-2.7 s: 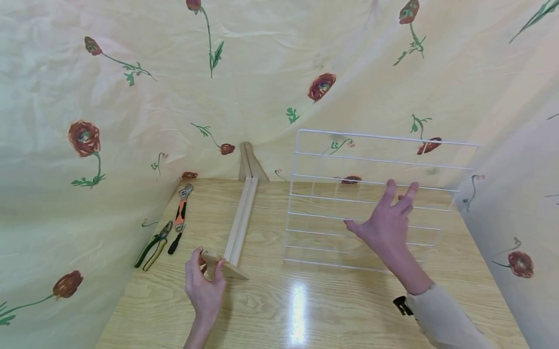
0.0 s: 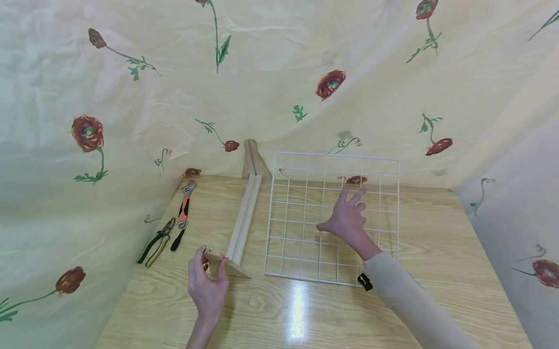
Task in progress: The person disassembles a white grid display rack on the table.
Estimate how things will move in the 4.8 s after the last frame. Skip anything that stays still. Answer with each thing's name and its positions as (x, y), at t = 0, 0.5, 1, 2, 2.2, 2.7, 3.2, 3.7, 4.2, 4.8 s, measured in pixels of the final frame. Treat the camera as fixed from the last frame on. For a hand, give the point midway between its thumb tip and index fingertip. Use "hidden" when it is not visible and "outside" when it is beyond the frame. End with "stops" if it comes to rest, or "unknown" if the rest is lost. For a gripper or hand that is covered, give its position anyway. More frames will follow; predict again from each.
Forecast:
white wire grid panel: (333, 217) (331, 220) (328, 223) (321, 229) (320, 230) (319, 232) stops
right hand: (341, 207) (340, 208) (336, 209) (330, 213) (330, 214) (328, 217) stops

